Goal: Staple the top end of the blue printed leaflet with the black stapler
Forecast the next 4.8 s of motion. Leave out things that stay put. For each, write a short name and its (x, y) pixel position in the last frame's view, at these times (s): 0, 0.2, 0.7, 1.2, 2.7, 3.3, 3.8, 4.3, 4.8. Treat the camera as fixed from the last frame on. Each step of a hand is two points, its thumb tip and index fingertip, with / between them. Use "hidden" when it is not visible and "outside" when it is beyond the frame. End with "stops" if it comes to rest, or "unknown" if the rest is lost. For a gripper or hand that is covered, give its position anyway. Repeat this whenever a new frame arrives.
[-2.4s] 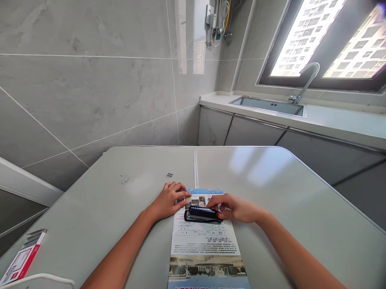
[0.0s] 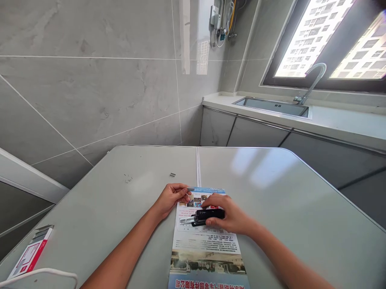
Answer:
black stapler with orange button: (208, 216) (209, 216) (209, 216) (210, 216) (215, 201) (213, 203) (220, 202) (208, 217) (241, 182)
short strip of silver staples: (173, 175) (173, 175) (173, 175) (174, 175) (190, 194) (195, 203) hidden hidden hidden
short strip of silver staples: (188, 190) (193, 193) (196, 196) (229, 171) (235, 174) stops
left hand: (189, 189)/(191, 190) (192, 192)/(193, 194) (195, 196)/(195, 198) (173, 180)/(176, 173) (191, 194)/(191, 192) (196, 204)/(197, 205) (189, 201)/(195, 206) (199, 212)/(198, 210) (191, 201)/(194, 193)
right hand: (205, 223)/(202, 210) (205, 217)/(197, 198) (206, 214)/(198, 202) (232, 182)/(228, 172) (210, 203)/(208, 196) (208, 207)/(205, 199) (212, 207)/(209, 197) (201, 222)/(197, 212) (235, 181)/(237, 176)

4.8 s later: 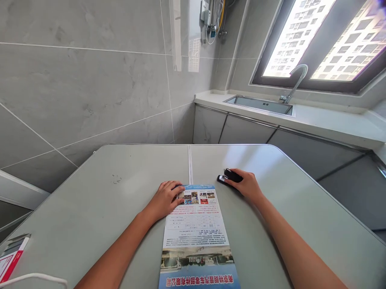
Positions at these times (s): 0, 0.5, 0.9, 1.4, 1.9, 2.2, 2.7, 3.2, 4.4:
black stapler with orange button: (231, 178) (228, 191) (224, 190) (221, 189) (220, 189) (220, 189) (219, 189) (219, 189) (230, 187)
blue printed leaflet: (195, 232) (197, 228) (191, 233) (194, 239) (197, 242) (197, 242) (197, 242) (198, 242) (195, 240)
left hand: (183, 199)/(186, 191) (182, 198)/(185, 190) (181, 199)/(185, 193) (184, 206)/(187, 197) stops
right hand: (226, 178)/(227, 172) (219, 198)/(217, 189) (217, 195)/(213, 187) (215, 192)/(208, 186) (216, 192)/(207, 187) (215, 193)/(208, 187) (215, 192)/(207, 188) (216, 192)/(208, 189) (234, 191)/(230, 189)

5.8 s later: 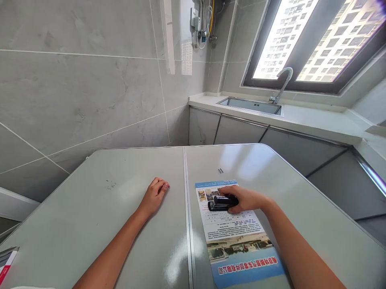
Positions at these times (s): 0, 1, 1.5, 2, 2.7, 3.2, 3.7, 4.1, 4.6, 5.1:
black stapler with orange button: (226, 203) (226, 204) (226, 204) (225, 206) (190, 226) (175, 234) (163, 231) (145, 224) (146, 219) (146, 219)
blue printed leaflet: (230, 226) (232, 226) (232, 226) (232, 229) (199, 243) (192, 246) (181, 248) (163, 246) stops
left hand: (167, 183)/(170, 189) (155, 183)/(149, 176) (155, 184)/(148, 176) (155, 184)/(149, 177) (155, 184)/(149, 177) (171, 196)/(172, 197) (169, 202)/(169, 202) (156, 198)/(156, 197) stops
right hand: (231, 212)/(225, 202) (244, 174)/(249, 180) (241, 171)/(248, 178) (229, 215)/(215, 203) (196, 232)/(180, 227) (182, 240)/(168, 234) (168, 240)/(158, 231) (147, 232)/(140, 222) (163, 206)/(161, 203) (185, 187)/(183, 187)

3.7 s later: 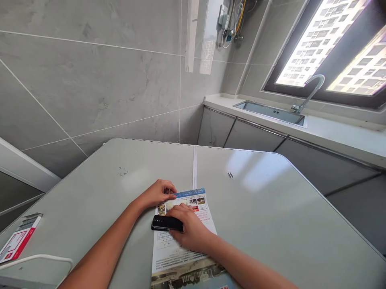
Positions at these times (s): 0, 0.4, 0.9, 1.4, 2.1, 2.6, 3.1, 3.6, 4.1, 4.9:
black stapler with orange button: (169, 224) (152, 214) (154, 209) stops
blue printed leaflet: (183, 243) (166, 237) stops
left hand: (177, 197)/(176, 197) (165, 191)/(164, 190) (163, 189)/(164, 188) stops
right hand: (173, 233)/(165, 223) (154, 221)/(148, 211) (171, 199)/(170, 196) (194, 185)/(191, 184) (189, 184)/(188, 184) (191, 184)/(191, 181) (191, 182)/(190, 181) (188, 186)/(185, 184) (181, 192)/(174, 188) (230, 176)/(226, 175)

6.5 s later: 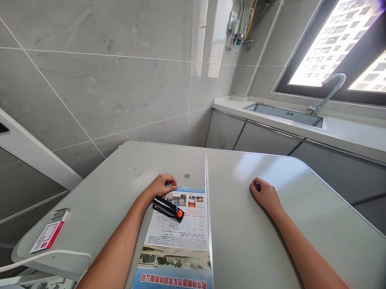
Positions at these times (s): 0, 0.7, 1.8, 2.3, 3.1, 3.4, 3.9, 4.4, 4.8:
black stapler with orange button: (168, 209) (168, 209) (168, 209) (168, 209) (168, 209) (168, 209) (168, 209) (168, 209) (201, 206)
blue printed leaflet: (178, 237) (178, 237) (178, 237) (178, 237) (181, 231) (193, 231) (207, 233) (212, 234) (212, 234)
left hand: (177, 187)/(176, 187) (177, 187)/(176, 187) (177, 187)/(176, 188) (178, 186)/(174, 188) (178, 186)/(177, 184) (179, 185)/(177, 185) (182, 195)/(182, 197) (183, 194)/(185, 196) (186, 194)/(185, 197)
right hand: (252, 185)/(254, 188) (252, 186)/(254, 189) (252, 185)/(254, 189) (243, 185)/(245, 189) (209, 221)/(204, 221) (219, 221)/(213, 224) (231, 225)/(230, 224) (226, 201)/(224, 204) (210, 213)/(206, 203)

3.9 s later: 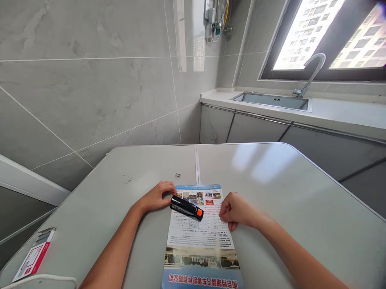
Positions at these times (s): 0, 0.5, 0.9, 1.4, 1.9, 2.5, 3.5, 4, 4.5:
black stapler with orange button: (187, 209) (187, 209) (193, 205) (200, 197) (201, 197) (201, 199) (205, 204) (201, 202) (201, 205)
short strip of silver staples: hidden hidden hidden hidden hidden hidden (168, 177) (186, 192) (208, 181)
left hand: (173, 197)/(174, 198) (174, 195)/(177, 197) (177, 195)/(176, 198) (177, 196)/(177, 198) (185, 206)/(183, 199) (185, 210)/(185, 190) (173, 176)/(174, 172) (187, 195)/(186, 189) (188, 197)/(185, 194)
right hand: (223, 220)/(222, 220) (216, 196)/(214, 200) (201, 211)/(197, 201) (209, 204)/(209, 195) (209, 204)/(210, 196) (208, 203)/(200, 196) (207, 208)/(205, 200) (197, 217)/(188, 201) (198, 211)/(189, 200)

